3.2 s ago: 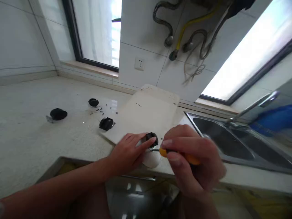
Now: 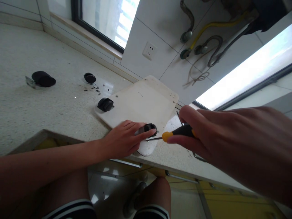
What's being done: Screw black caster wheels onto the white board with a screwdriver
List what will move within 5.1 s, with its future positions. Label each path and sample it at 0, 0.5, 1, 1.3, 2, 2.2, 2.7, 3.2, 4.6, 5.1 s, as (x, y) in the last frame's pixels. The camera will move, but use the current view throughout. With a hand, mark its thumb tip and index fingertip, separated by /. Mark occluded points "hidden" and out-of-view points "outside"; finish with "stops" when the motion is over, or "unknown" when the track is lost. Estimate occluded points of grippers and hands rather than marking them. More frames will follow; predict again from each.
yellow and black screwdriver: hidden hidden (170, 142) (171, 142) (184, 128) (186, 126) (170, 127) stops
black caster wheel: (150, 130) (150, 129) (151, 129) (152, 129) (159, 134) (166, 137) (185, 125) stops
left hand: (138, 139)/(154, 131) (139, 139)/(154, 131) (138, 139)/(154, 131) (137, 138)/(154, 131) (140, 137)/(155, 128) (141, 135)/(153, 122) (143, 127)/(149, 113) (137, 100)/(136, 95) (94, 87)/(88, 94) (93, 89)/(89, 92)

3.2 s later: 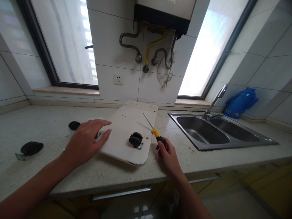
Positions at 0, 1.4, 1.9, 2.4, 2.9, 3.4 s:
yellow and black screwdriver: (157, 134) (157, 135) (158, 135) (167, 136) (146, 166) (146, 167)
small dark screw: hidden hidden hidden (94, 117) (110, 131) (114, 132)
left hand: (109, 130)/(110, 125) (77, 133)/(73, 142) (76, 136)/(73, 140) (94, 114)/(95, 113) (109, 128)/(110, 128) (113, 132)/(113, 131)
right hand: (158, 140)/(156, 140) (158, 140)/(157, 140) (158, 140)/(157, 140) (168, 146)/(165, 142) (150, 183)/(152, 167) (151, 185)/(152, 168)

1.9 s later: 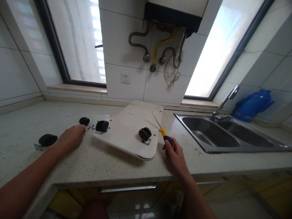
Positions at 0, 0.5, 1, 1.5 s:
yellow and black screwdriver: (164, 134) (174, 135) (153, 164) (153, 164)
small dark screw: hidden (105, 113) (121, 127) (124, 128)
left hand: (86, 130)/(83, 135) (105, 110)/(106, 110) (121, 124)/(120, 125) (124, 128)/(124, 128)
right hand: (165, 139)/(163, 139) (175, 145)/(171, 141) (157, 180)/(158, 164) (159, 182)/(159, 166)

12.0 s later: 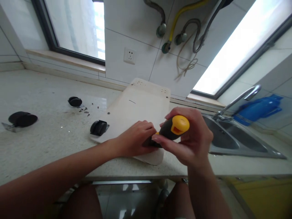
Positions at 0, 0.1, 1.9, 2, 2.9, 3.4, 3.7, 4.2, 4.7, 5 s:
yellow and black screwdriver: (165, 131) (172, 140) (171, 152) stops
black caster wheel: hidden (152, 140) (156, 145) stops
right hand: (155, 136)/(170, 116) (160, 142)/(183, 127) (172, 159)/(173, 153) stops

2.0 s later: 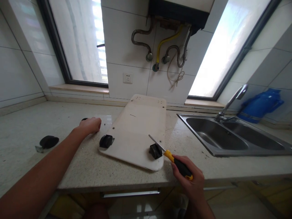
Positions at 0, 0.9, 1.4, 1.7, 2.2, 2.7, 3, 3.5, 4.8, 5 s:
small dark screw: hidden hidden hidden hidden hidden (145, 129) (148, 132) (151, 134) stops
left hand: (101, 130)/(99, 126) (99, 132)/(96, 131) (103, 122)/(104, 121) (105, 128)/(103, 126) (103, 126)/(101, 126) (143, 126)/(141, 128) (150, 128)/(144, 129) (151, 131)/(148, 129) (151, 134)/(150, 133) (151, 134)/(150, 134)
right hand: (172, 163)/(173, 158) (172, 164)/(173, 158) (173, 163)/(173, 157) (173, 164)/(173, 158) (173, 164)/(173, 158) (173, 164)/(173, 158) (173, 164)/(173, 158) (178, 163)/(178, 157) stops

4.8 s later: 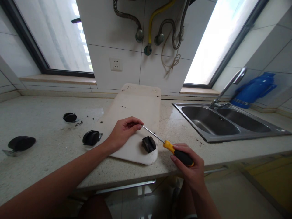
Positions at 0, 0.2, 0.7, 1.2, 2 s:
yellow and black screwdriver: (170, 147) (170, 147) (174, 142) (167, 113) (142, 102)
small dark screw: (142, 125) (142, 126) (147, 119) (139, 123) (135, 122)
left hand: (143, 126)/(143, 125) (143, 126)/(143, 126) (146, 136)/(148, 126) (153, 152)/(158, 146) (155, 159)/(157, 162)
right hand: (172, 155)/(174, 148) (172, 155)/(174, 148) (175, 149)/(179, 142) (171, 108)/(176, 103) (135, 88)/(140, 85)

